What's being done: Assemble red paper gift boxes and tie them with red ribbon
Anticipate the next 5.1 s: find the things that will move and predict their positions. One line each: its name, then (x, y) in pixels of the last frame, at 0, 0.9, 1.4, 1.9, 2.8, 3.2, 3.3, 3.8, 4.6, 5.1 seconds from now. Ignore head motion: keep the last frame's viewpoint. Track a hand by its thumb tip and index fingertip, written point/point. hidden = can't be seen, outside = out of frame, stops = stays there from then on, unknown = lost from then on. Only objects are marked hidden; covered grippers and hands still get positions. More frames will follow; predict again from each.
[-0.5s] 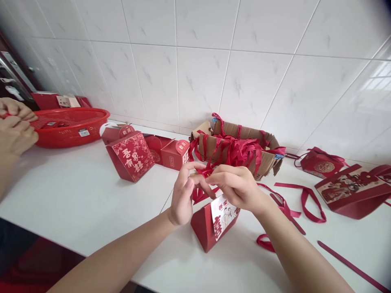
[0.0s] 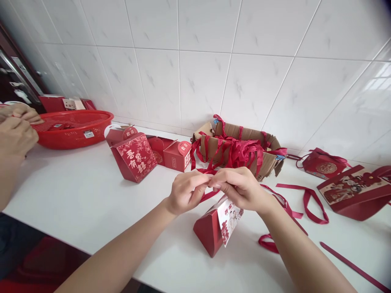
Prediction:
red gift box with white illustrated flap: (218, 225) (218, 225) (218, 225) (218, 225) (226, 204) (226, 204) (226, 204) (225, 203) (222, 190) (222, 193)
gold handle strap: hidden hidden (211, 185) (212, 183) (249, 177) (245, 180) (244, 180) (234, 179) (237, 183) (233, 187)
left hand: (206, 182)/(213, 181) (208, 181)/(211, 177) (204, 182)/(208, 185) (210, 182)/(212, 184) (223, 188)/(218, 183) (222, 188)/(218, 182) (222, 188)/(218, 182) (221, 189)/(217, 183) (224, 195)/(216, 196) (225, 195)/(217, 195)
right hand: (220, 186)/(211, 190) (217, 185)/(213, 185) (217, 187)/(212, 187) (218, 185)/(215, 185) (244, 178)/(239, 184) (238, 182)/(230, 187) (238, 182)/(231, 187) (232, 179)/(231, 181) (234, 176)/(243, 188) (235, 183)/(222, 189)

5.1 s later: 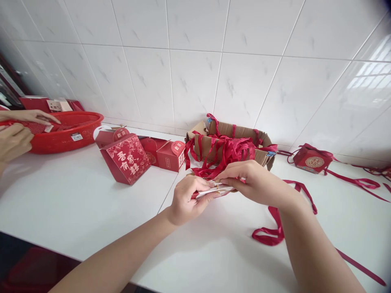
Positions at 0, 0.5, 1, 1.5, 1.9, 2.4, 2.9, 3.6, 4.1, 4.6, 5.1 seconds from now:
left hand: (218, 193)/(209, 194) (216, 191)/(207, 190) (216, 193)/(208, 190) (216, 193)/(208, 190) (215, 192)/(208, 190) (216, 191)/(214, 185) (217, 192)/(218, 188) (216, 188)/(215, 184) (215, 187)/(213, 183) (217, 189)/(214, 186) (214, 185)/(210, 178)
right hand: (227, 181)/(215, 187) (230, 175)/(216, 179) (223, 184)/(213, 191) (226, 183)/(213, 191) (226, 183)/(209, 188) (227, 193)/(220, 190) (223, 193)/(222, 192) (221, 183)/(219, 188) (219, 185)/(216, 189) (219, 193)/(217, 188) (219, 184)/(216, 185)

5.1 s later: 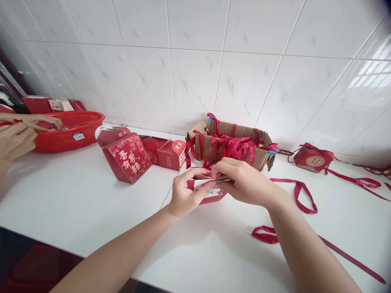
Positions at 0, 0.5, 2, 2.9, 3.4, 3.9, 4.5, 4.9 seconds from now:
red gift box with white illustrated flap: (211, 194) (211, 193) (211, 200) (217, 199) (274, 191) (331, 182) (342, 181) (342, 181)
gold handle strap: (222, 179) (222, 172) (217, 169) (222, 169) hidden hidden (365, 160) (365, 160)
cardboard box of red ribbons: (231, 147) (231, 147) (231, 147) (231, 147) (231, 147) (231, 147) (235, 147) (241, 150)
left hand: (214, 184)/(211, 176) (211, 180)/(211, 173) (213, 181)/(209, 180) (215, 186)/(208, 179) (215, 199)/(219, 182) (218, 207)/(223, 203) stops
right hand: (219, 182)/(216, 183) (227, 176)/(223, 174) (221, 179)/(215, 175) (222, 178)/(224, 182) unknown

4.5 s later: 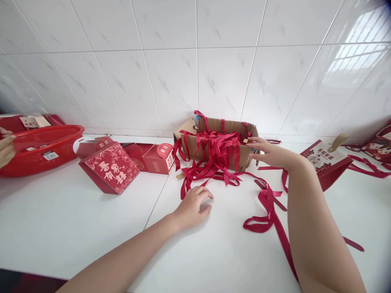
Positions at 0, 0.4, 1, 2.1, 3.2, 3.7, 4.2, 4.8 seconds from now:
cardboard box of red ribbons: (217, 145) (221, 147) (220, 146) (220, 145) (235, 147) (234, 148) (224, 141) (221, 140)
left hand: (209, 206)/(214, 202) (209, 207)/(214, 202) (205, 199)/(210, 196) (231, 137)/(233, 134) unknown
right hand: (248, 154)/(245, 146) (247, 167)/(241, 160) (220, 200)/(218, 199) (225, 197)/(222, 200) (247, 156)/(244, 161) (229, 153)/(227, 145) (241, 138)/(246, 128) (209, 158)/(213, 143)

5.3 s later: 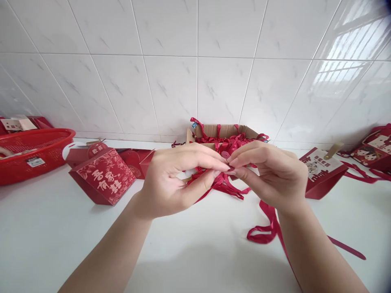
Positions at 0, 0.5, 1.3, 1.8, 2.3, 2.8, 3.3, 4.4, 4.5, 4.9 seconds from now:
dark red handle strap: (226, 163) (221, 174) (216, 185) (231, 171) (238, 201) (222, 193) (216, 197) (211, 192) (212, 191) (213, 190)
red floral gift box with gold characters: (103, 177) (103, 177) (103, 177) (103, 177) (134, 193) (204, 207) (198, 212) (193, 215) stops
left hand: (215, 171)/(230, 179) (220, 172)/(225, 178) (225, 178)/(219, 189) unknown
right hand: (234, 172)/(233, 174) (228, 183)/(226, 186) (231, 180)/(220, 198) (246, 175)/(238, 191) (250, 194)/(244, 213) (228, 194)/(221, 205) (219, 197)/(211, 207) (213, 196)/(206, 204) (212, 195)/(205, 202) (212, 191)/(209, 199)

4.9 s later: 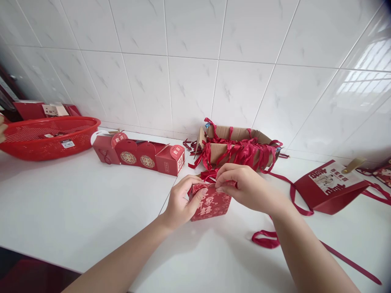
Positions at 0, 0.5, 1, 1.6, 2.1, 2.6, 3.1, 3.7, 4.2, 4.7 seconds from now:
dark red handle strap: (225, 186) (216, 182) (222, 178) (221, 176) (219, 185) (217, 186) (217, 186) (219, 186) (220, 187) (222, 190)
left hand: (204, 190)/(205, 187) (206, 193)/(204, 187) (207, 196)/(203, 195) (207, 198)/(203, 196) (208, 199)/(204, 197) (208, 197)/(203, 196) (208, 196)/(203, 195) (209, 197)/(202, 191) (209, 197)/(205, 189) (209, 199)/(211, 194)
right hand: (224, 186)/(220, 194) (218, 184)/(218, 187) (221, 174)/(231, 183) (227, 175)/(223, 174) (221, 187)/(211, 190) (220, 186)/(208, 192) (221, 185)/(207, 190) (215, 195)/(207, 192) (216, 194)/(215, 195) (218, 194)/(221, 201)

